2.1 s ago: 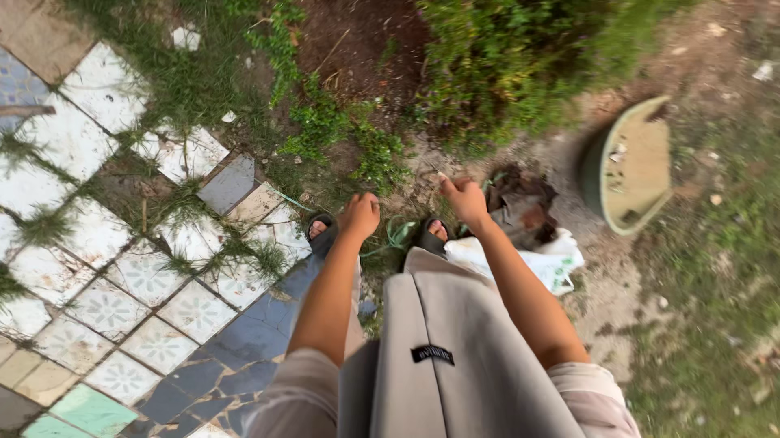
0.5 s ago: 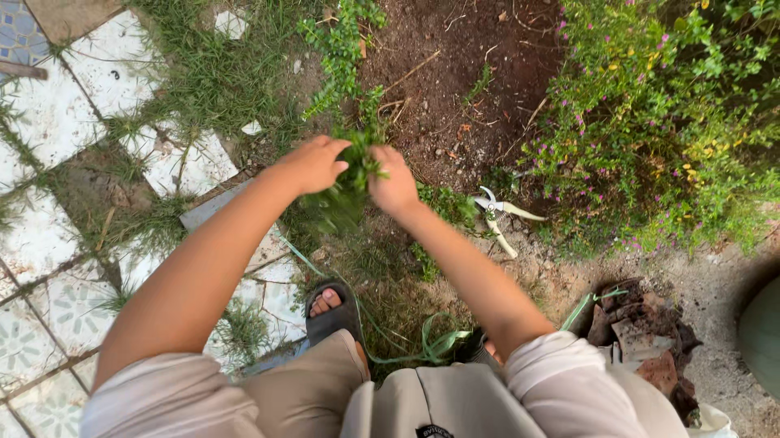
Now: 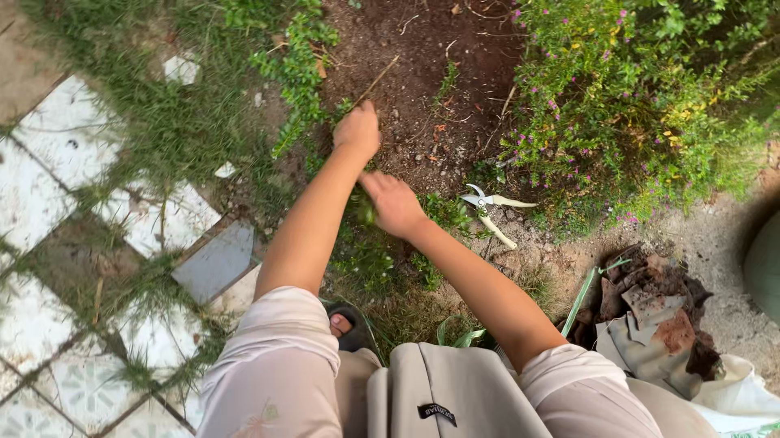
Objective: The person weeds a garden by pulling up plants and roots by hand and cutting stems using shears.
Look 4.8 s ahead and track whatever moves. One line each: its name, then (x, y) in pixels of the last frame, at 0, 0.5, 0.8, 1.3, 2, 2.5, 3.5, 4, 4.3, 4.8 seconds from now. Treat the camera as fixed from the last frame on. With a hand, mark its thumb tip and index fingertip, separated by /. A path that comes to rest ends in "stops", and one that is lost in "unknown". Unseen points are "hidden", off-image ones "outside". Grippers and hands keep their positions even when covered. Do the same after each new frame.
small weed with brown root clump: hidden (366, 127) (371, 157) (415, 92) (410, 153) (386, 163) (382, 118) (363, 98) (352, 105) (378, 143)
left hand: (383, 134)/(366, 106) (357, 118)/(358, 115) (355, 128)/(361, 124) (358, 145)/(362, 140) (365, 123)/(364, 125) (363, 129)/(361, 131) (351, 116)/(355, 115) (357, 116)/(352, 109) (355, 120)/(355, 118) (361, 126)/(371, 118)
right hand: (382, 211)/(360, 175) (390, 127)/(380, 104) (371, 129)/(368, 112) (385, 106)/(385, 105) (384, 133)/(383, 133) (387, 149)/(379, 141) (382, 131)/(384, 123) (372, 128)/(378, 116) (375, 134)/(376, 130) (379, 140)/(380, 131)

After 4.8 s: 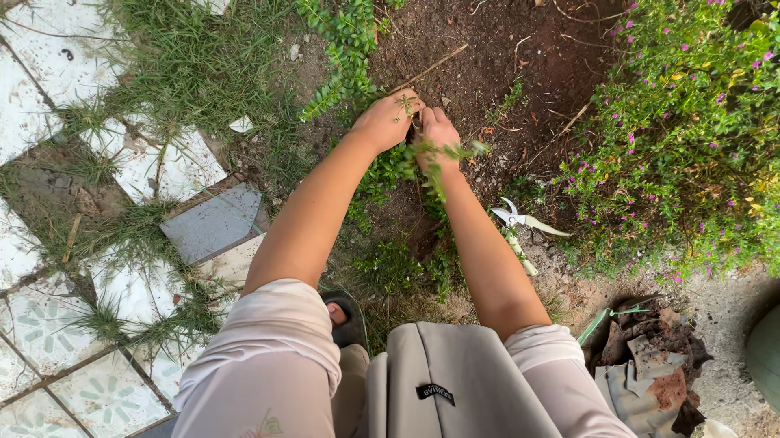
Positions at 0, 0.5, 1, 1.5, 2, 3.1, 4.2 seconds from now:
small weed with brown root clump: (422, 134) (424, 134) (420, 142) (426, 154) (484, 138) (621, 220) (521, 213)
left hand: (410, 112)/(423, 105) (406, 114)/(410, 108) (412, 113)/(409, 109) (407, 137)/(419, 127) (415, 144)/(453, 99) (569, 247)/(597, 183) (537, 186)/(542, 186)
right hand: (421, 130)/(425, 120) (424, 136)/(425, 118) (420, 137)/(422, 124) (425, 153)/(427, 131) (505, 156)/(505, 164) (614, 257)/(600, 244) (541, 251)/(535, 223)

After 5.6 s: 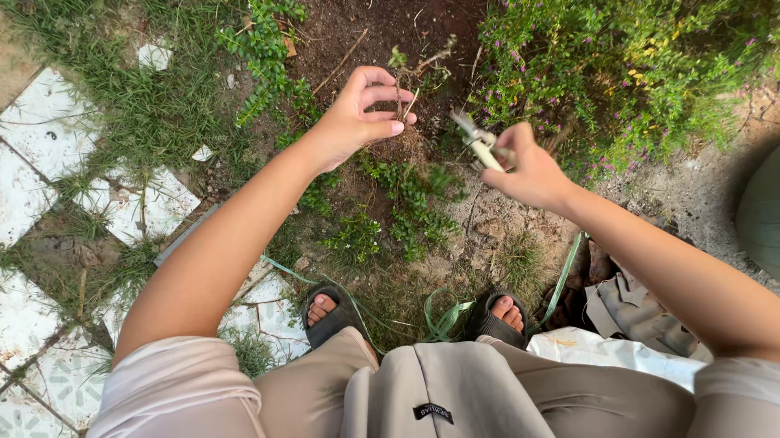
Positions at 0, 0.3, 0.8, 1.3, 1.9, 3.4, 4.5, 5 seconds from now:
cream-handled pruning shears: (481, 145) (471, 141) (462, 139) (507, 135) (520, 92) (499, 110) outside outside
small weed with brown root clump: (402, 109) (419, 107) (428, 114) (436, 115) (455, 127) (454, 121) outside outside
left hand: (397, 127)/(393, 85) (411, 126)/(390, 83) (429, 130)/(407, 91) (435, 125)/(412, 88) (449, 153)/(445, 107) (441, 135)/(445, 100) outside outside
right hand: (487, 180)/(504, 150) (481, 188)/(493, 132) (472, 184)/(479, 135) (490, 165)/(501, 139) (477, 132)/(485, 108) (466, 149)/(480, 117) outside outside

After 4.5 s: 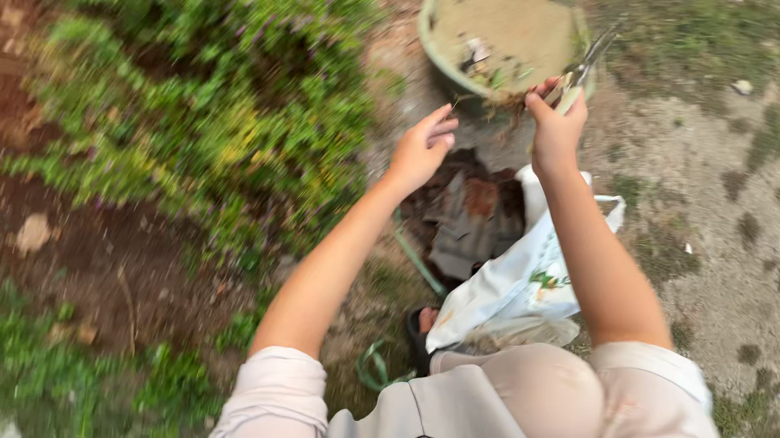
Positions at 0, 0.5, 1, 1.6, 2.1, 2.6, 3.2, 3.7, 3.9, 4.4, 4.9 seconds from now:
cream-handled pruning shears: (575, 80) (644, 8) (566, 35) (647, 189) (671, 269) outside (719, 298) (645, 318) (628, 278) (446, 142) (95, 315)
small weed with brown root clump: (512, 105) (573, 30) (500, 71) (504, 203) (550, 165) (643, 123) (643, 249) (606, 240) stops
white plastic sack with green print: (518, 274) (518, 274) (518, 274) (542, 257) (544, 225) (674, 228) (700, 218) (636, 222) (608, 204) stops
left hand: (450, 139)/(453, 109) (517, 59)/(516, 23) (518, 67)/(518, 47) (532, 199)/(536, 194) (581, 180)/(587, 173) (688, 131)/(692, 115) (681, 262)/(694, 247) (614, 221)/(614, 190) (630, 185)/(631, 170) (374, 94)/(389, 95) (75, 389)/(72, 365)
right hand: (528, 99)/(547, 84) (601, 13)/(621, 4) (529, 51)/(545, 37) (613, 200)/(624, 194) (639, 262)/(648, 262) (760, 295)/(772, 307) (694, 272)/(708, 278) (634, 298)/(638, 304) (609, 264)/(615, 268) (426, 153)/(435, 167) (89, 344)/(97, 319)

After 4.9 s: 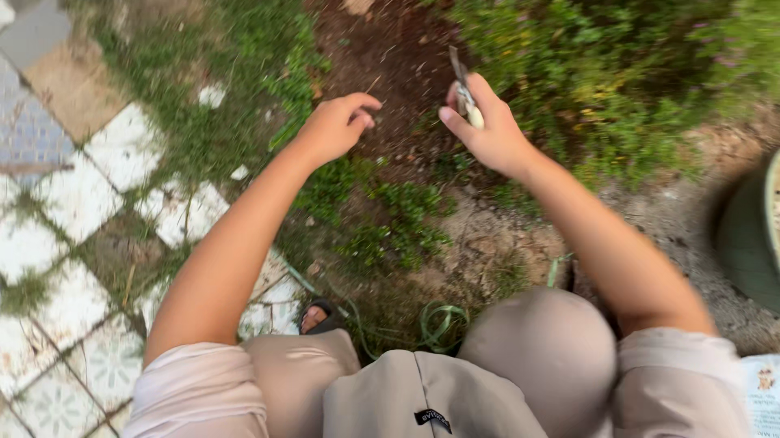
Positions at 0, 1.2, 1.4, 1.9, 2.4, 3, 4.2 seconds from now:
cream-handled pruning shears: (466, 97) (381, 175) (388, 178) (395, 179) (397, 180) (393, 177) (390, 176)
left hand: (365, 119)/(377, 104) (281, 149)/(303, 149) (319, 96)/(323, 87) (353, 132)/(356, 131) (362, 119)/(358, 129) (342, 135)/(350, 127) (344, 139)/(334, 131)
right hand: (443, 108)/(456, 100) (366, 179)/(376, 171) (374, 180)/(382, 174) (380, 180)/(385, 174) (384, 184)/(386, 177) (378, 181)/(382, 174) (374, 180)/(380, 175)

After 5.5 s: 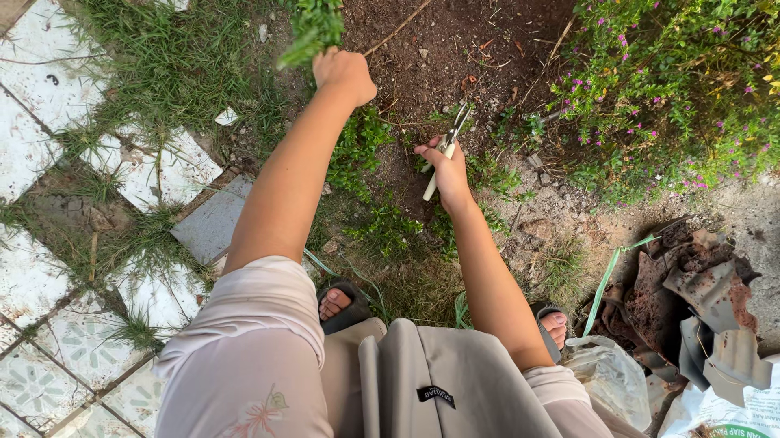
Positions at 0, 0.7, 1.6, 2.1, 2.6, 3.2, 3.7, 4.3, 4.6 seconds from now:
cream-handled pruning shears: (447, 147) (450, 149) (462, 146) (550, 157) (539, 171) (539, 209) stops
left hand: (361, 87)/(355, 82) (362, 103)/(357, 106) (357, 85)/(342, 75) (368, 142)/(378, 147) (377, 133)/(339, 134) (421, 165)/(460, 147) (386, 166)/(431, 161) (366, 144)/(369, 112) (352, 129)/(368, 108)
right hand: (427, 151)/(432, 143) (428, 151)/(433, 144) (436, 144)/(441, 137) (531, 139)/(531, 140) (512, 181)/(535, 176) (515, 152)/(517, 147) (440, 208)/(453, 165) (415, 203)/(453, 157) (457, 192)/(469, 162)

